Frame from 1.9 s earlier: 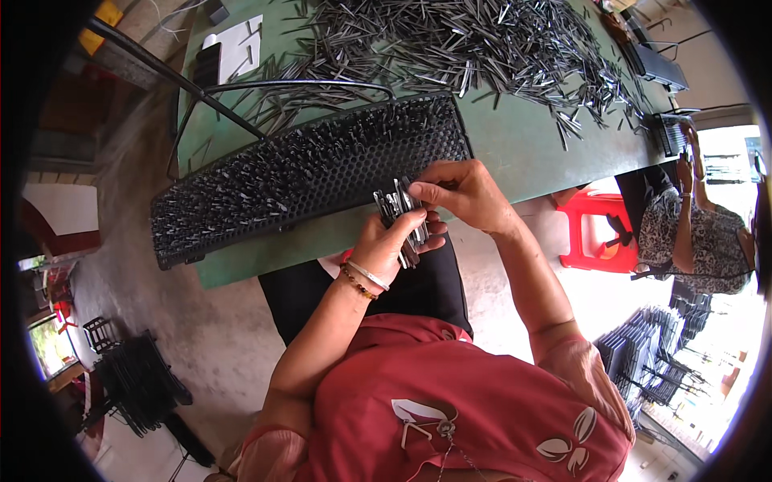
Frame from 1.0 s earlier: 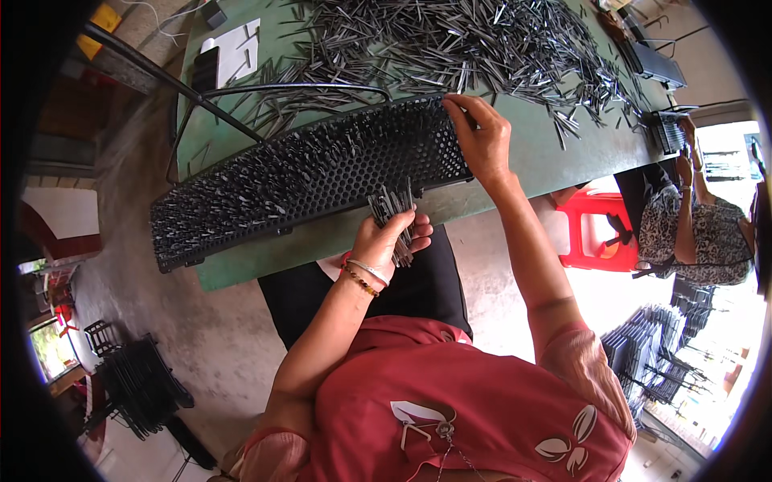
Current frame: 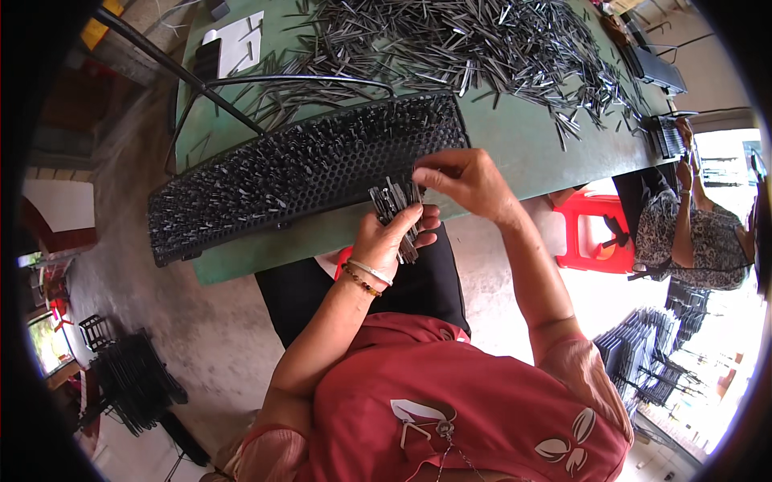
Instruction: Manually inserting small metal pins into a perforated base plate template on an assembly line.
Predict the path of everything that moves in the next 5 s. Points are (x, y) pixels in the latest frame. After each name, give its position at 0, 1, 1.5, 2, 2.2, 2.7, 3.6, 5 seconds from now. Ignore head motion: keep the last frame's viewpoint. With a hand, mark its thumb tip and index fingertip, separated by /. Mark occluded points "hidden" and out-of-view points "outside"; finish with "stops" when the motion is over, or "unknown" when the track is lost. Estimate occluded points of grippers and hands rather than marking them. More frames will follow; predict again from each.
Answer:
right hand: (424, 171)/(426, 165) (456, 121)/(456, 106) (427, 185)/(425, 182) (454, 112)/(454, 101) (453, 113)/(452, 102) (453, 112)/(450, 102) (451, 123)/(449, 112) (474, 100)/(477, 86)

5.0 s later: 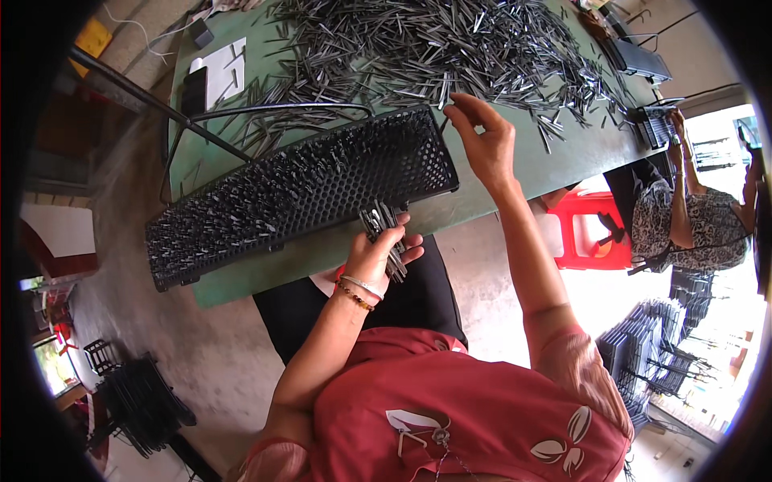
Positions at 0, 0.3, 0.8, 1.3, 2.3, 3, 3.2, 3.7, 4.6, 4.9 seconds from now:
bundle of thin metal pins: (385, 237) (386, 237) (385, 238) (385, 238) (376, 241) (360, 241) (357, 239) (360, 241) stops
thin metal pin: hidden hidden hidden hidden hidden (386, 212) (381, 210) (367, 158) hidden hidden
left hand: (399, 226)/(403, 218) (402, 229)/(404, 220) (404, 229)/(406, 219) (401, 227)/(408, 220) (395, 231)/(401, 224) (376, 226)/(385, 219) (372, 223)/(379, 216) (374, 223)/(383, 219) (378, 230)/(382, 228) (382, 232)/(381, 229)
right hand: (450, 112)/(452, 98) (444, 116)/(448, 103) (437, 127)/(438, 117) (440, 130)/(441, 121) (388, 211)/(393, 206) (379, 187)/(382, 184) (371, 185)/(371, 181) (367, 150)/(368, 141) (365, 153)/(363, 142) (365, 161)/(361, 150)

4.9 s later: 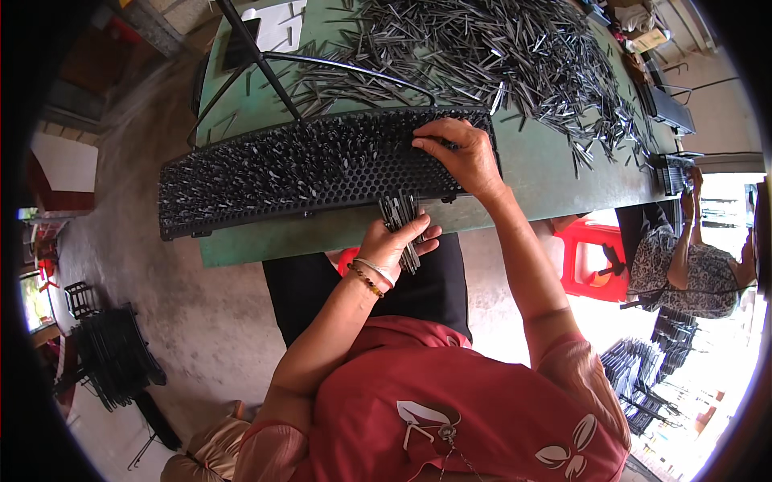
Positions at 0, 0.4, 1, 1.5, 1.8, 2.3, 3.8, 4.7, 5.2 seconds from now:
thin metal pin: hidden hidden hidden hidden hidden hidden (453, 170) (451, 141) hidden
right hand: (421, 146)/(420, 135) (422, 150)/(417, 135) (437, 184)/(434, 179) (438, 133)/(438, 121) (438, 139)/(437, 126) (434, 149)/(430, 134) (464, 150)/(460, 150) (465, 129)/(461, 125) (449, 141)/(448, 130)

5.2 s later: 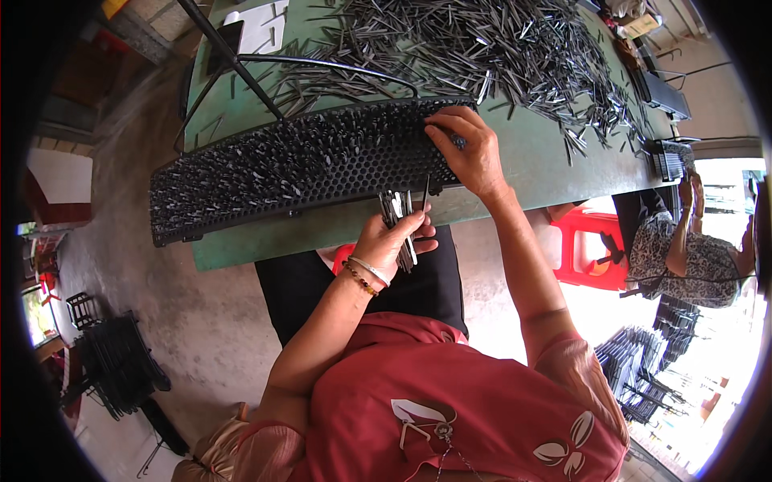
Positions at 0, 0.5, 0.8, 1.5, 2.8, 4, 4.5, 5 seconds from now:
left hand: (419, 214)/(428, 210) (420, 215)/(429, 212) (420, 210)/(428, 209) (413, 206)/(422, 204) (418, 202)/(427, 201) (427, 203)/(436, 197) (426, 198)/(436, 191) (423, 195)/(430, 192)
right hand: (433, 132)/(432, 121) (435, 136)/(435, 123) (438, 131)/(440, 120) (436, 131)/(445, 126) (450, 125)/(454, 113) (434, 191)/(433, 190) (438, 188)/(436, 183) (444, 187)/(440, 173)

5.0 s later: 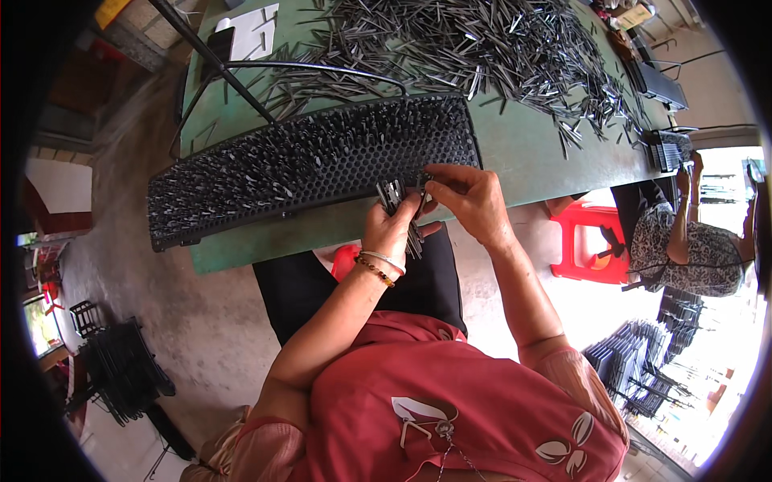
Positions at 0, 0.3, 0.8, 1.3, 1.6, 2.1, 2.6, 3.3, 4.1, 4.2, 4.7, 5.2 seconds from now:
bundle of thin metal pins: (399, 214) (402, 213) (403, 218) (405, 220) (398, 215) (397, 217) (398, 219) (391, 211) (399, 221) (403, 225) (393, 227) (362, 203)
thin metal pin: (422, 202) hidden hidden hidden (432, 177) hidden hidden hidden hidden hidden hidden hidden
left hand: (415, 193)/(422, 190) (414, 193)/(423, 192) (416, 200)/(427, 199) (416, 203)/(425, 201) (412, 193)/(420, 191) (408, 195)/(418, 192) (410, 197)/(418, 195) (405, 189)/(414, 187) (407, 195)/(418, 195) (416, 200)/(426, 200) (410, 197)/(416, 207) (381, 169)/(388, 185)
right hand: (435, 184)/(431, 170) (466, 126)/(466, 110) (452, 123)/(451, 106) (456, 123)/(454, 106) (445, 157)/(438, 141) (430, 223)/(421, 203) (437, 231)/(428, 216) (437, 212)/(436, 195) (475, 152)/(475, 146) (476, 139)/(478, 133) (452, 130)/(452, 126) (445, 131)/(446, 122)

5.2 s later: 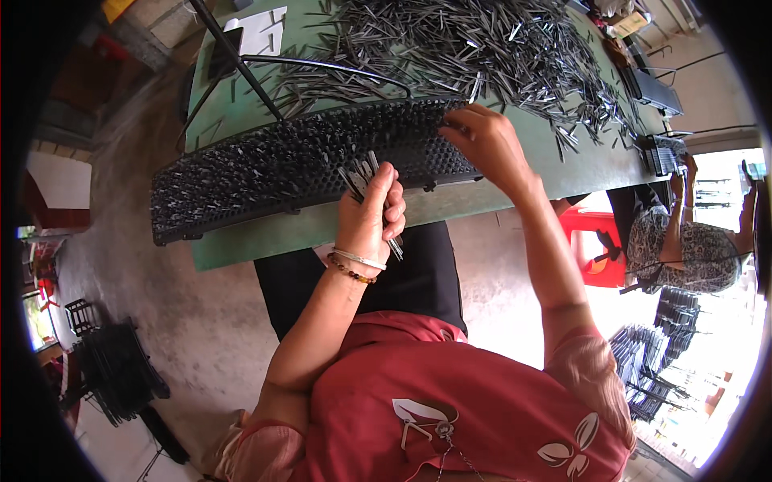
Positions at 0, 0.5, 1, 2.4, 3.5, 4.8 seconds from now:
bundle of thin metal pins: (369, 196) (389, 164) (365, 196) (360, 235) (353, 227) hidden
left hand: (389, 164)/(394, 180) (425, 153)/(420, 155) (386, 187)/(391, 182) (372, 229)/(386, 226) (366, 214)/(380, 212) unknown
right hand: (448, 132)/(450, 123) (443, 161)/(402, 149) (417, 180)/(387, 172) (375, 134)/(375, 120) (377, 187)/(374, 180) (387, 132)/(385, 122)

